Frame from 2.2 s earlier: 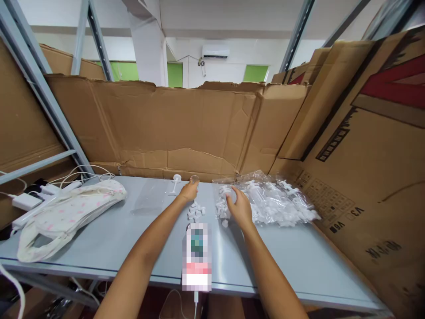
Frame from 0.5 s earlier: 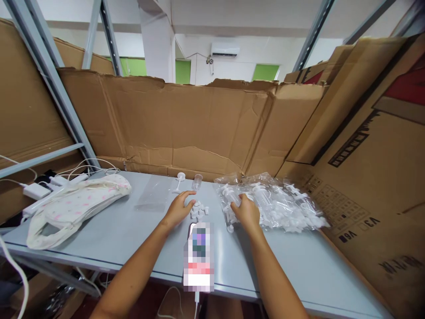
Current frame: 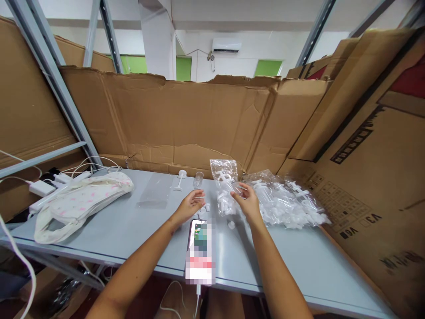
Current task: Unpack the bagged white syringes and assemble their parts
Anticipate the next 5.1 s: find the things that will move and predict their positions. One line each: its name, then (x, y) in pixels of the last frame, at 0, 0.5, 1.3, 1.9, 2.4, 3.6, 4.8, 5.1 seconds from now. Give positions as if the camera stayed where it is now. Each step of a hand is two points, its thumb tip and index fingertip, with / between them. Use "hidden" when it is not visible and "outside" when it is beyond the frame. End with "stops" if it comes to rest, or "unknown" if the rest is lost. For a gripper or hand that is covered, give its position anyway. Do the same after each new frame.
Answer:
clear plastic bag: (225, 187) (210, 191) (213, 191) (214, 191) (210, 192) (217, 181) stops
white syringe: (224, 188) (212, 193) (216, 199) (216, 198) (212, 200) (218, 187) (219, 183) (219, 184)
bunch of white nozzle tips: (226, 206) (213, 217) (215, 219) (215, 219) (215, 220) (221, 210) (232, 198) (232, 196)
left hand: (205, 202)/(204, 192) (207, 203)/(206, 188) (208, 205)/(207, 189) (208, 204)/(205, 188) (199, 190)/(204, 191) (207, 175)/(201, 163) (195, 182)/(194, 172) (196, 185)/(195, 177)
right hand: (232, 192)/(238, 184) (216, 203)/(218, 186) (226, 194)/(226, 197) (223, 195)/(220, 195) (219, 196)/(221, 202) (222, 200)/(217, 191) (239, 187)/(235, 189) (237, 189)/(234, 189)

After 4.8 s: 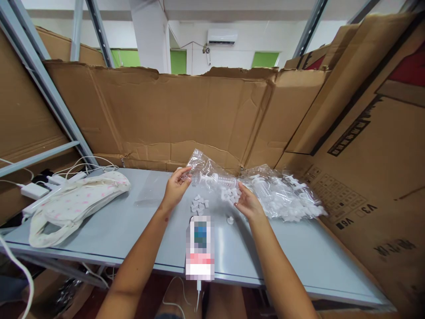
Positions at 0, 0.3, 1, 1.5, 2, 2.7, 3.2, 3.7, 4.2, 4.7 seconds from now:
clear plastic bag: (212, 177) (212, 177) (214, 179) (214, 180) (214, 180) (215, 182) (214, 183) (213, 189) stops
left hand: (193, 179)/(191, 169) (193, 182)/(192, 174) (194, 184)/(194, 180) (191, 184)/(193, 183) (192, 186)/(193, 183) (192, 184)/(192, 185) (178, 175)/(176, 177) (186, 182)/(186, 183) (174, 175)/(169, 170) (183, 184)/(185, 184)
right hand: (237, 183)/(234, 184) (235, 185)/(232, 185) (235, 184)/(232, 185) (235, 185)/(231, 186) (234, 184)/(231, 186) (234, 185)/(231, 187) (234, 185)/(232, 186) (229, 188)/(230, 189) stops

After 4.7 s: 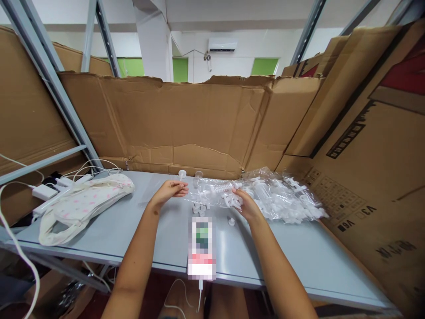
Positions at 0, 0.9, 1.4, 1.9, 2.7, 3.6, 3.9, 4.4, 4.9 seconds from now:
clear plastic bag: (214, 192) (213, 199) (212, 201) (212, 199) (222, 177) stops
white syringe: (217, 189) (217, 193) (215, 195) (212, 195) (185, 177) (180, 207) (183, 205) (172, 213) (172, 213)
bunch of white nozzle tips: (232, 201) (229, 204) (229, 205) (226, 204) (242, 193) stops
left hand: (185, 185)/(187, 185) (198, 201)/(207, 191) (201, 206)/(210, 192) (201, 203)/(207, 191) (176, 188)/(174, 177) (172, 217)/(174, 207) (178, 214)/(180, 202) (235, 226)/(239, 225) (214, 211)/(217, 213)
right hand: (232, 190)/(234, 193) (230, 193)/(228, 189) (229, 194)/(226, 188) (226, 194)/(224, 191) (245, 184)/(244, 181) stops

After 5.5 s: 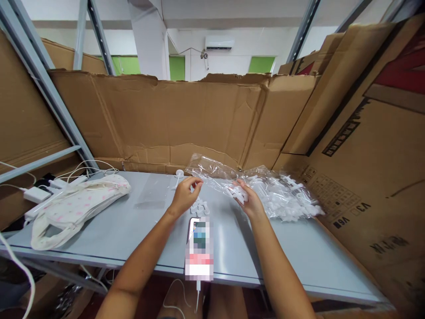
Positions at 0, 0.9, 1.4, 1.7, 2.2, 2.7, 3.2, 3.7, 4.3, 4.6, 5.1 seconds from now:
clear plastic bag: (215, 176) (220, 185) (225, 175) (226, 176) (229, 178) (231, 176) (230, 178) (233, 181) (238, 184) (242, 183) (245, 181)
bunch of white nozzle tips: (238, 192) (234, 190) (230, 181) (229, 185) (228, 188) (220, 190) (216, 192) (216, 194) (208, 204) (204, 206) (206, 208)
left hand: (201, 184)/(204, 182) (191, 176)/(199, 174) (195, 180)/(204, 177) (198, 182)/(207, 180) (200, 184)/(210, 185) (200, 184)/(210, 184) (199, 182)/(210, 181) (212, 196)/(216, 191) (208, 200)/(211, 199) (205, 197)/(209, 196) (196, 205)/(206, 198)
right hand: (240, 183)/(238, 180) (248, 183)/(237, 175) (240, 185)/(236, 173) (240, 184)/(241, 172) (242, 183)/(243, 171) (234, 186)/(238, 173) (221, 192)/(228, 177) (227, 188)/(228, 179) (230, 189)/(234, 182) (234, 188)/(238, 182) (237, 187)/(241, 180)

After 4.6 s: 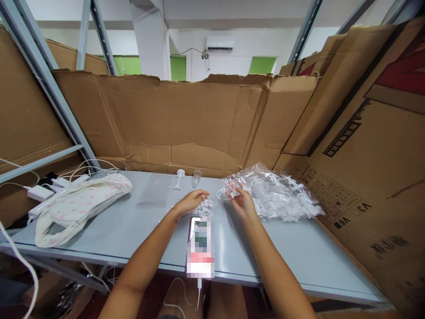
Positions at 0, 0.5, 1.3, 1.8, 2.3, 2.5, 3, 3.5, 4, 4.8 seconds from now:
clear plastic bag: (242, 183) (246, 181) (245, 181) (245, 178) (242, 173) (242, 173) (242, 173) (245, 172) (245, 168) (244, 168)
left hand: (206, 196)/(210, 196) (197, 204)/(207, 198) (203, 203)/(213, 202) (205, 188)/(209, 188) (209, 194)/(212, 191) (208, 193)/(212, 192) (208, 193)/(210, 193) (204, 194)/(207, 191) (210, 195)/(211, 190) (210, 196)/(211, 194)
right hand: (235, 187)/(239, 182) (238, 187)/(242, 180) (236, 186)/(240, 180) (235, 186)/(239, 178) (234, 185)/(233, 176) stops

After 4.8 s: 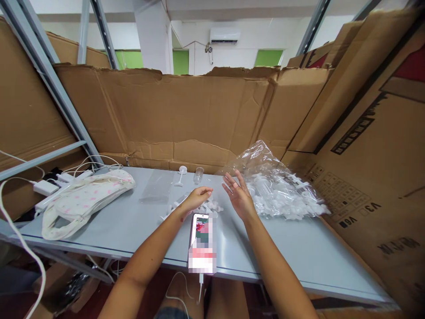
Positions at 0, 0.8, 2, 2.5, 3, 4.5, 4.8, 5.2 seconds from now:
clear plastic bag: (248, 165) (220, 193) (214, 226) (210, 227) (210, 219) (216, 192) (215, 192) (216, 177)
left hand: (213, 193)/(214, 191) (192, 172)/(206, 177) (209, 186)/(206, 189) (201, 182)/(202, 185) (199, 178)/(199, 180) (206, 185)/(205, 186) stops
right hand: (235, 183)/(236, 171) (227, 191)/(211, 191) (226, 185)/(222, 187) (226, 186)/(224, 188) (222, 188)/(222, 191) (230, 184)/(230, 181) (228, 186)/(227, 189) (228, 186)/(226, 185)

